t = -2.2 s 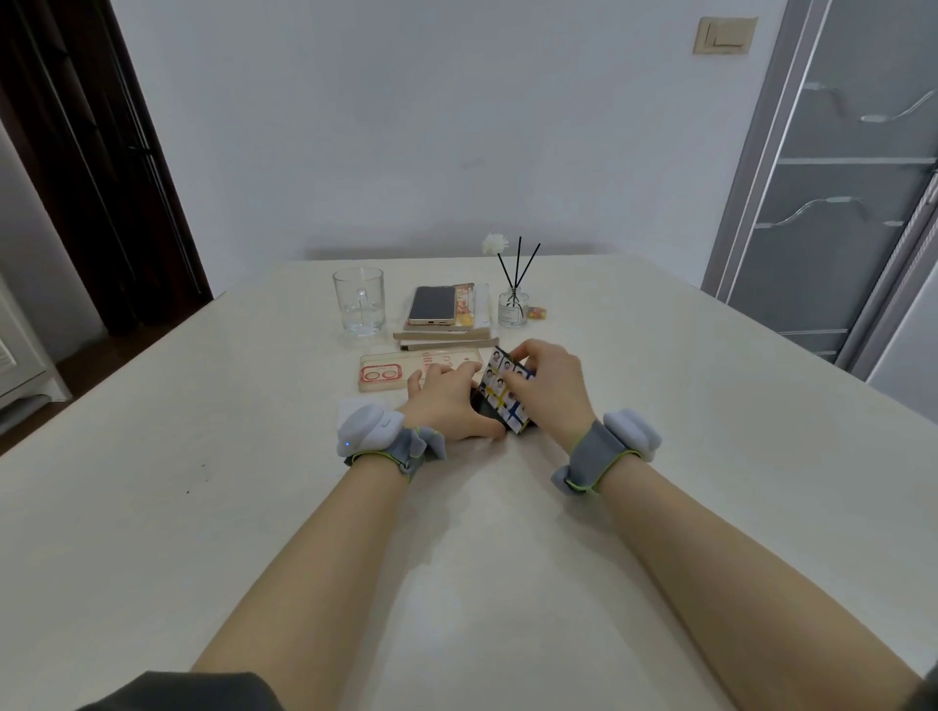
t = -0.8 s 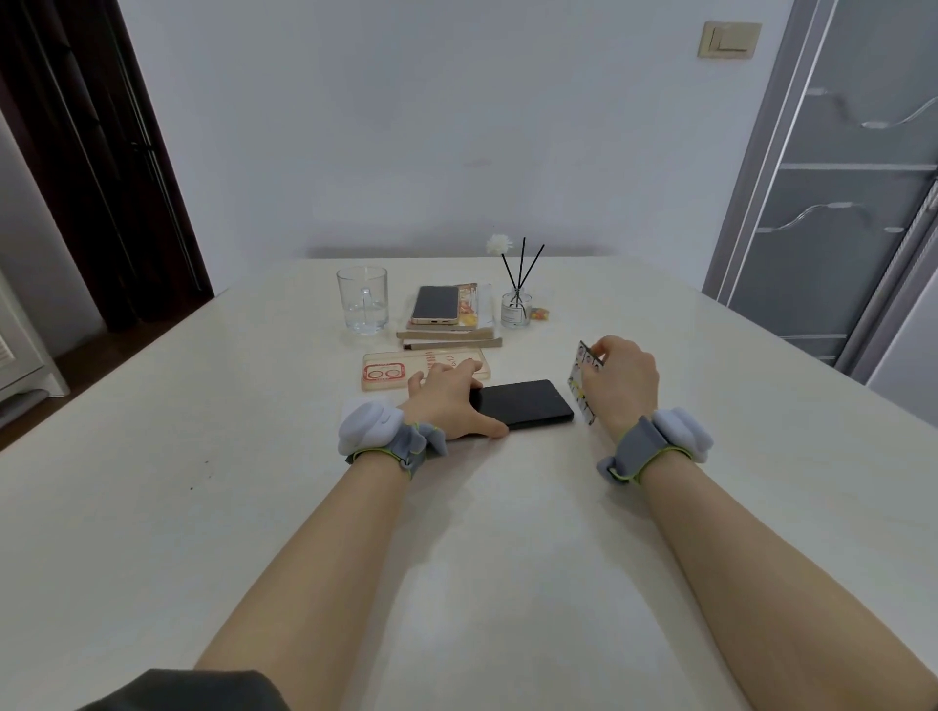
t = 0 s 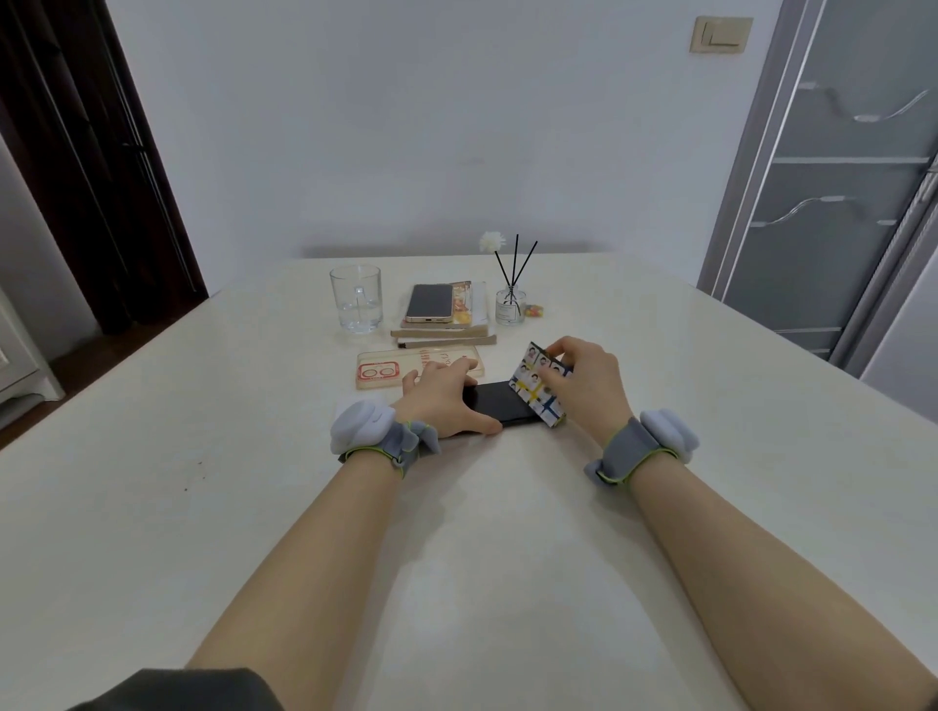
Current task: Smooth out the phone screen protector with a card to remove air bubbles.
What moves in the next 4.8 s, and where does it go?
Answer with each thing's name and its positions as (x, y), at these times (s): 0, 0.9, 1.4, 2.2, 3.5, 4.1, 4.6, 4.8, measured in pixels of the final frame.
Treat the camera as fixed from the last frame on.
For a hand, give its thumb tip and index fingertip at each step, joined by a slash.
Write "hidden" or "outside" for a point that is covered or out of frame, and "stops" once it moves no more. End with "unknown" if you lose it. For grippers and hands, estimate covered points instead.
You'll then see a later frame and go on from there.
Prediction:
colorful patterned card: (541, 384) (547, 356) (535, 387) (531, 386) (540, 360) (521, 376) (544, 383) (530, 380)
left hand: (500, 420)/(478, 358) (501, 420)/(475, 358) (500, 420)/(473, 357) (500, 420)/(473, 357) (501, 420)/(472, 357) (500, 420)/(473, 357) (501, 420)/(486, 369) (501, 420)/(487, 375)
right hand: (547, 361)/(546, 354) (551, 352)/(537, 345) (565, 380)/(538, 383) (560, 375)/(533, 377) (554, 355)/(538, 346) (537, 365)/(520, 362) (556, 372)/(541, 369) (544, 374)/(528, 373)

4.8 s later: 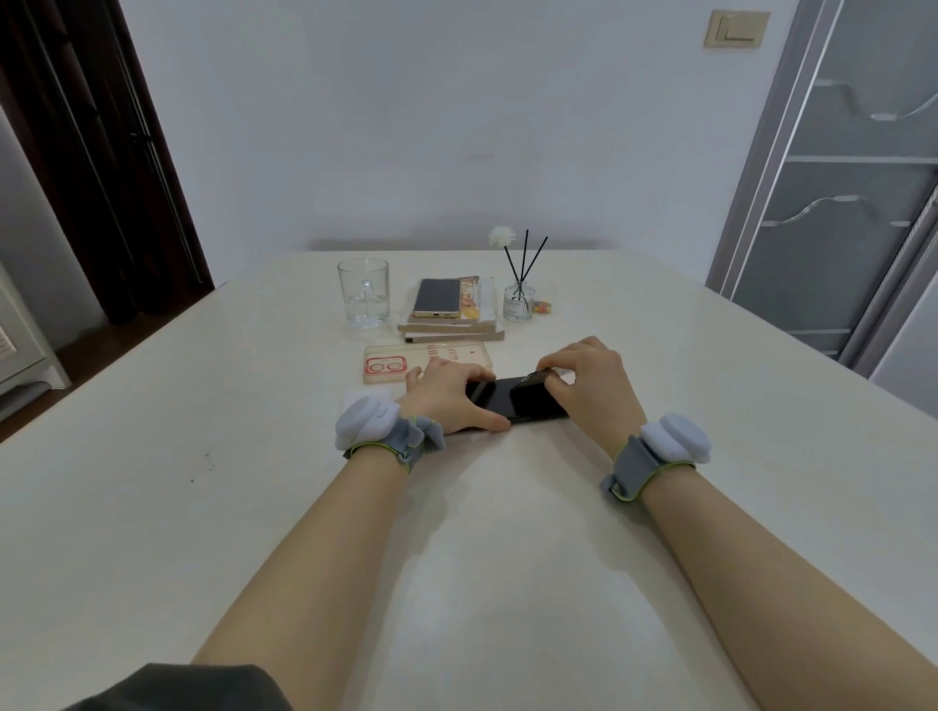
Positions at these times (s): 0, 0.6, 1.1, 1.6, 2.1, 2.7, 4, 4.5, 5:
colorful patterned card: (539, 377) (533, 381) (531, 379) (530, 379) (551, 356) (537, 376) (557, 353) (594, 361) (585, 374)
right hand: (554, 371)/(537, 370) (552, 366)/(536, 374) (551, 365)/(536, 372) (552, 365)/(537, 372) (572, 351)/(551, 342) (552, 363)/(529, 370) (575, 342)/(554, 341) (607, 334)/(598, 337) (594, 344)/(584, 348)

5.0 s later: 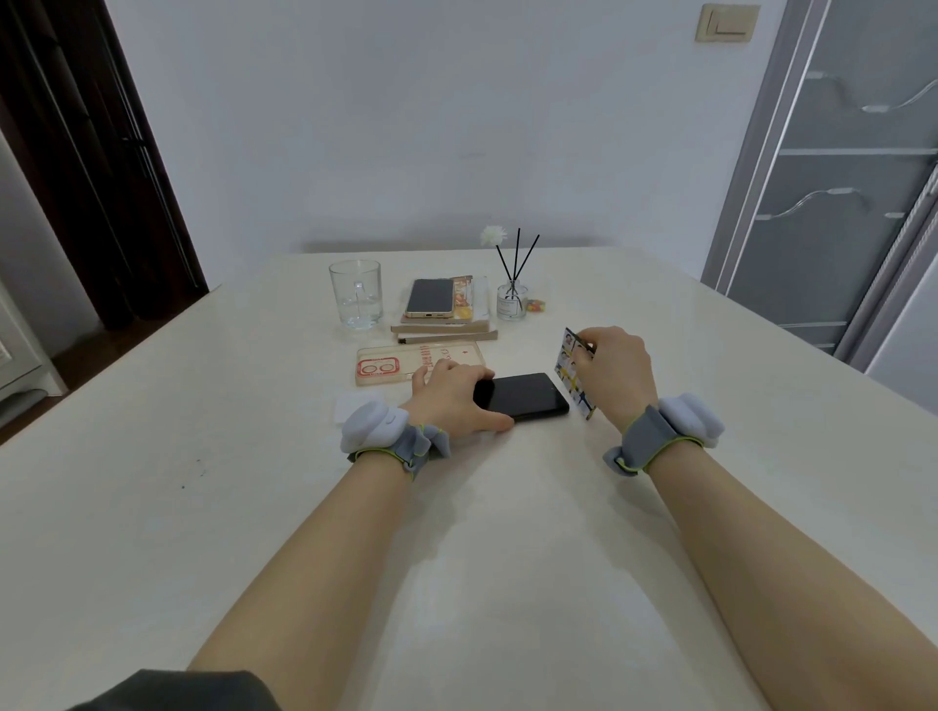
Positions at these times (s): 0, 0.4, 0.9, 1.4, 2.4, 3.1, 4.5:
left hand: (511, 416)/(495, 370) (513, 415)/(521, 379) (533, 413)/(547, 389) (533, 412)/(550, 389) (530, 409)/(548, 387) (529, 407)/(546, 390) (529, 405)/(503, 361)
right hand: (585, 342)/(576, 346) (578, 344)/(565, 344) (597, 368)/(568, 369) (591, 375)/(568, 376) (578, 359)/(556, 356) stops

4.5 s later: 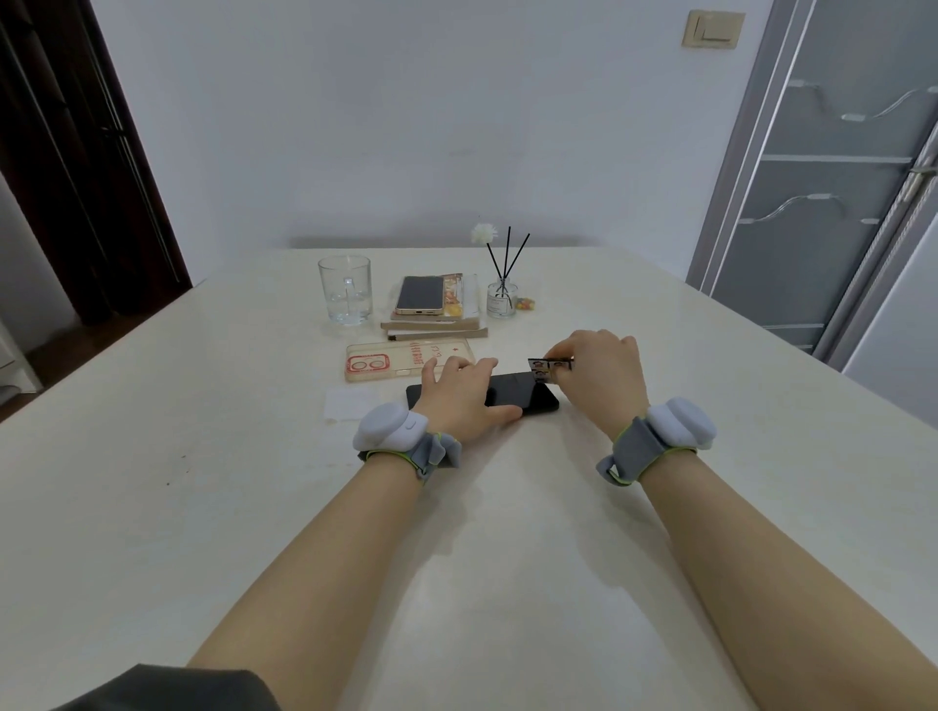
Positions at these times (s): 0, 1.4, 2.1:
colorful patterned card: (553, 369) (571, 388) (562, 391)
left hand: (520, 402)/(494, 359) (453, 423)/(460, 353) (442, 419)/(449, 352)
right hand: (564, 355)/(540, 355) (604, 376)/(596, 348) (572, 376)/(567, 368)

